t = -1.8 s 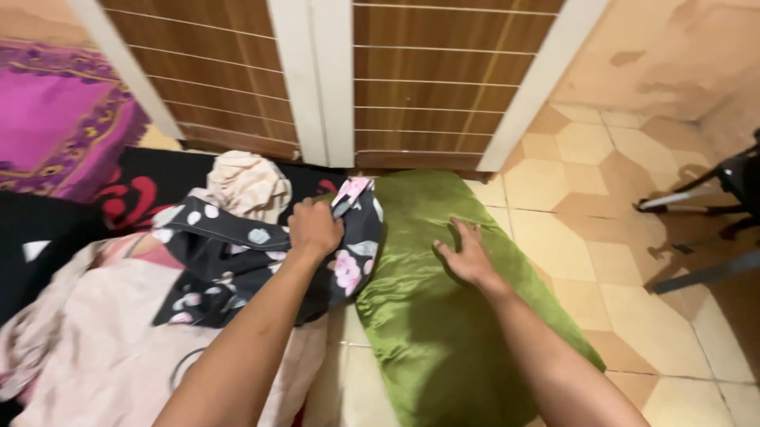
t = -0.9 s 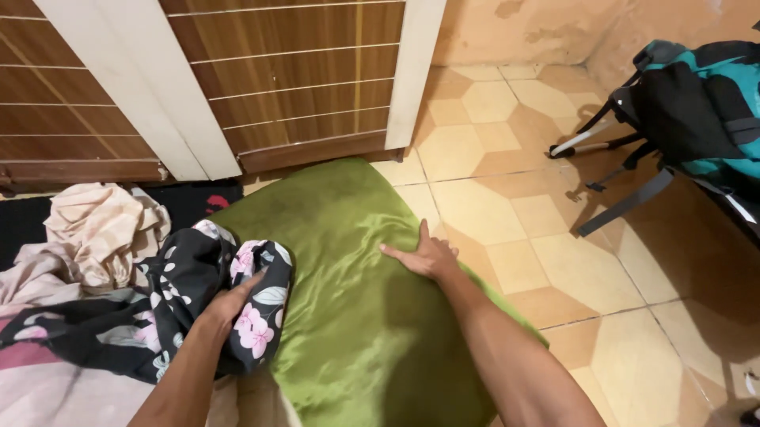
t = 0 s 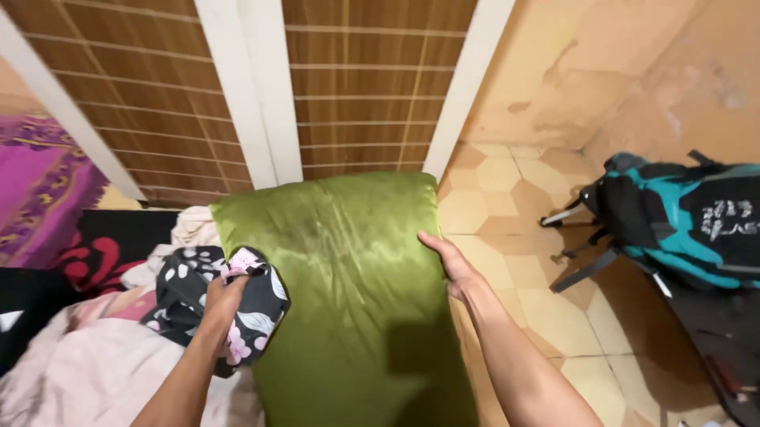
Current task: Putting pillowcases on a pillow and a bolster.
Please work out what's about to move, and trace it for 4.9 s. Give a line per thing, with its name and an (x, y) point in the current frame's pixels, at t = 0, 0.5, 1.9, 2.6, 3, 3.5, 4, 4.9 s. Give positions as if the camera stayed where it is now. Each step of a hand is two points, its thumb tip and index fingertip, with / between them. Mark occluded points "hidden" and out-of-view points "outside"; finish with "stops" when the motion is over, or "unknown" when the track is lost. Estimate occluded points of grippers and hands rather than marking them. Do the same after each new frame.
green satin pillow: (344, 297) (258, 291) outside hidden hidden outside outside outside
dark floral pillowcase: (214, 302) (54, 366) hidden hidden hidden hidden hidden hidden
left hand: (256, 272)/(247, 275) (62, 298)/(71, 297) unknown
right hand: (411, 233)/(416, 234) (268, 262)/(311, 226) unknown

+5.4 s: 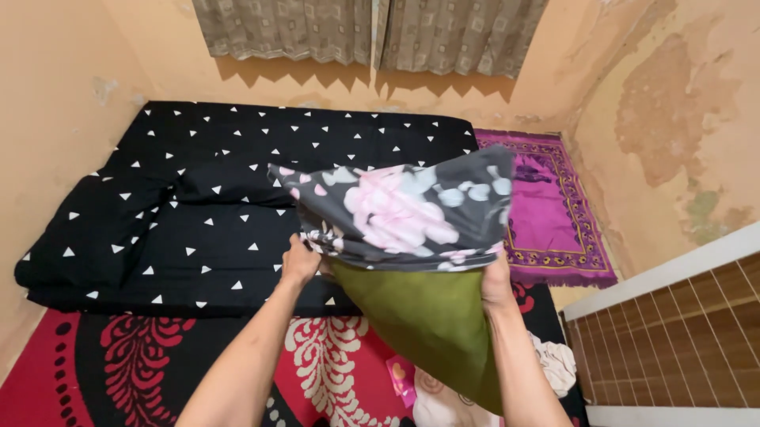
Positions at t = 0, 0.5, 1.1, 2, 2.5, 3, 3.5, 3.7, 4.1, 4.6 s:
green satin pillow: (422, 308) (436, 344) (437, 332) (428, 305) (414, 304) (355, 304) (342, 295) (345, 286) (345, 300) (358, 306)
dark floral pillowcase: (398, 213) (367, 267) (402, 252) (439, 196) (422, 186) (372, 168) (362, 159) (370, 161) (376, 180) (375, 192)
left hand: (316, 249)/(299, 235) (373, 194)/(377, 196) (373, 212)/(363, 238) (356, 247)/(334, 228) (373, 231)/(356, 231) (357, 212)/(343, 226) (349, 215)/(336, 224) (352, 223)/(341, 229) (359, 231)/(350, 234) (349, 262)/(335, 261)
right hand: (450, 241)/(453, 221) (394, 293)/(392, 267) (482, 232)/(464, 231) (507, 230)/(499, 232) (510, 220)/(510, 230) (362, 263)/(405, 239) (380, 232)/(397, 192) (389, 219)/(395, 188) (392, 238)/(388, 189) (386, 209)/(396, 174)

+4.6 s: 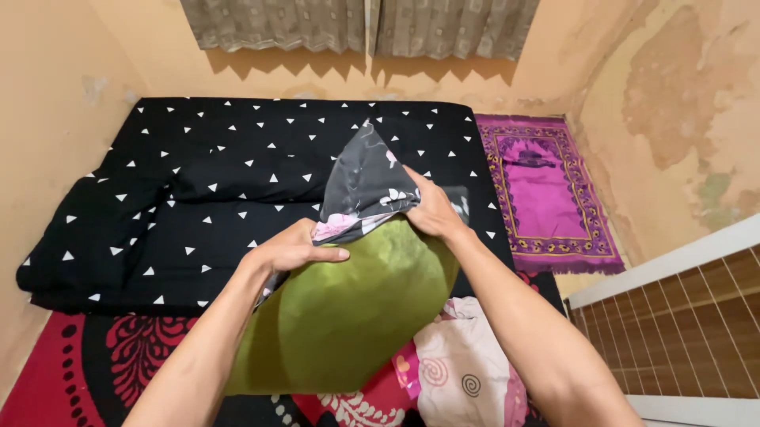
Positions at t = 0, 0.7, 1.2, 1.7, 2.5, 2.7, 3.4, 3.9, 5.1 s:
green satin pillow: (356, 302) (330, 288) (291, 275) (299, 278) (340, 262) (340, 247) (336, 243) (335, 259) (314, 256)
dark floral pillowcase: (370, 184) (346, 200) (320, 203) (301, 206) (330, 169) (343, 166) (357, 191) (402, 240) (371, 218)
left hand: (346, 257)/(332, 257) (307, 252)/(289, 248) (308, 239)/(285, 212) (304, 233)/(266, 196) (316, 173)/(310, 173) (333, 169)/(332, 168) (348, 193)/(348, 184) (358, 195)/(356, 190) (321, 208)/(314, 207)
right hand: (383, 201)/(393, 164) (373, 220)/(371, 227) (348, 223)/(354, 224) (325, 219)/(329, 216) (330, 186)/(339, 180) (341, 181)/(351, 183) (352, 203)/(361, 204) (351, 218)/(357, 214) (423, 224)/(422, 227)

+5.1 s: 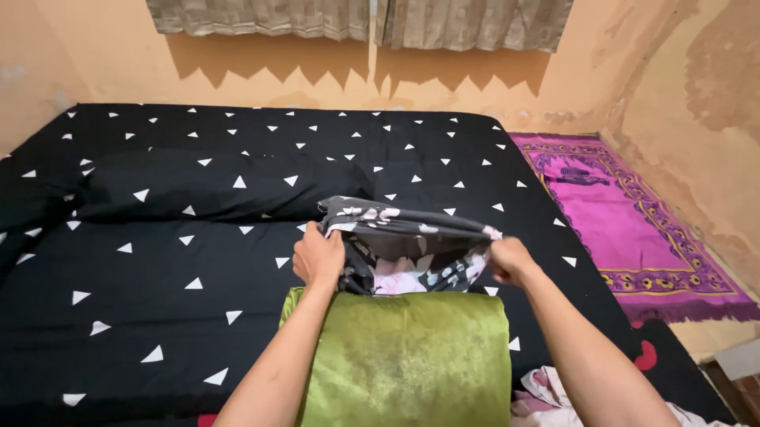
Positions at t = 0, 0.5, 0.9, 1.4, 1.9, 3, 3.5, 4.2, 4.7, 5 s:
green satin pillow: (404, 368) (404, 368) (404, 368) (404, 368) (404, 368) (404, 368) (404, 368) (404, 368) (385, 284) (381, 288)
dark floral pillowcase: (410, 247) (396, 200) (331, 156) (300, 153) (332, 261) (325, 302) (321, 298) (296, 251) (304, 225) (303, 234)
left hand: (334, 233)/(322, 231) (302, 182)/(309, 190) (312, 94)/(316, 99) (305, 100)/(296, 91) (212, 206)/(185, 205) (303, 244)/(305, 251) (276, 258)/(254, 240) (315, 178)/(276, 178) (311, 157)/(297, 154) (316, 186)/(310, 188)
right hand: (488, 253)/(485, 258) (475, 168)/(476, 166) (396, 218)/(397, 211) (349, 101)/(337, 52) (449, 190)/(445, 185) (359, 300)/(351, 300) (338, 320)/(353, 311) (378, 238)/(392, 221) (419, 264)/(444, 261) (427, 268)/(457, 294)

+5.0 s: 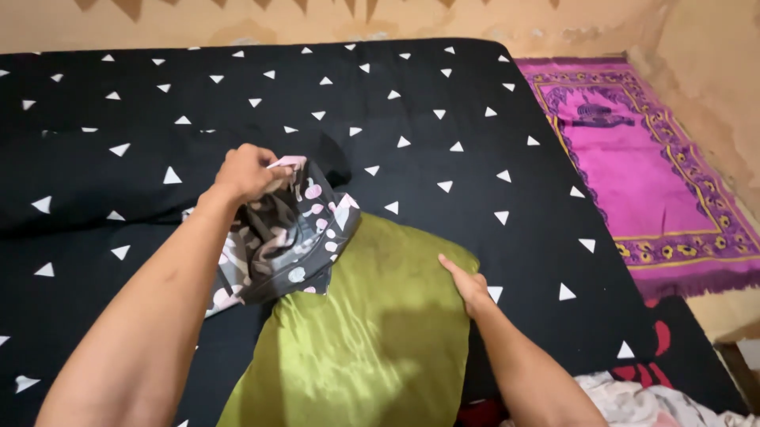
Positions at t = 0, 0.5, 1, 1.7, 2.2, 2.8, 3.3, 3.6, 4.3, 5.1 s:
green satin pillow: (368, 332) (354, 302) (422, 284) (416, 288) (438, 271) (407, 263) (330, 295) (302, 292) (348, 306) (380, 283)
dark floral pillowcase: (279, 231) (241, 224) (224, 201) (233, 214) (234, 167) (255, 195) (198, 213) (147, 230) (252, 189) (316, 146)
left hand: (288, 171)/(281, 173) (225, 135)/(219, 128) (216, 78)/(202, 90) (224, 111)/(210, 108) (208, 56)/(181, 67) (257, 140)/(245, 138) (284, 113)/(291, 133) (268, 133)/(275, 150) (325, 204)/(330, 179) (284, 129)/(272, 121)
right hand: (428, 257)/(462, 276) (433, 214)/(439, 205) (412, 199)/(422, 162) (429, 245)/(433, 212) (559, 237)/(552, 185) (448, 208)/(466, 189) (292, 225)/(329, 173) (239, 220)/(271, 179) (333, 204)/(343, 184) (382, 202)/(395, 199)

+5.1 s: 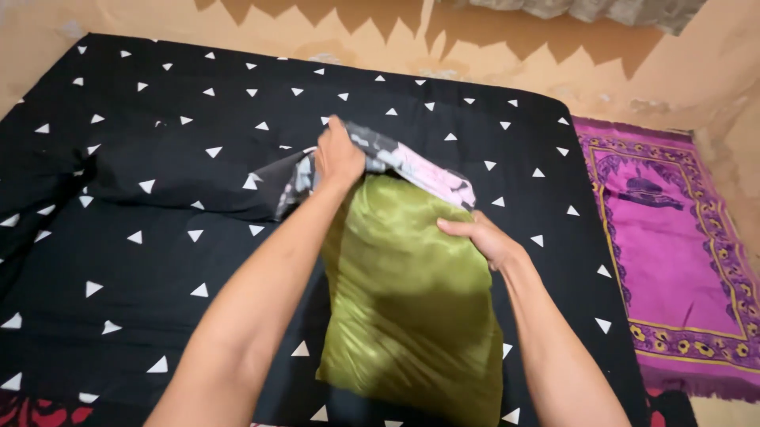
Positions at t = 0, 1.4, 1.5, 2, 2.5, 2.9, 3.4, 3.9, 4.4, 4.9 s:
green satin pillow: (410, 297) (445, 315) stops
dark floral pillowcase: (374, 160) (326, 179) (343, 169) (445, 137) (506, 143) (457, 243) (448, 255) (445, 255) (442, 268) (454, 255)
left hand: (350, 140)/(341, 131) (258, 103)/(264, 94) (260, 98)/(244, 89) (355, 78)/(359, 67) (389, 101)/(395, 101) (382, 218)/(383, 246) (380, 287)/(379, 275) (372, 287)/(363, 282) (409, 319)/(384, 278) (363, 280)/(375, 261)
right hand: (426, 225)/(436, 223) (419, 197)/(411, 194) (455, 161)/(447, 152) (561, 106)/(563, 89) (624, 118)/(608, 118) (527, 280)/(512, 297) (519, 318)/(520, 330) (487, 326)/(494, 330) (478, 338)/(476, 318) (549, 279)/(546, 285)

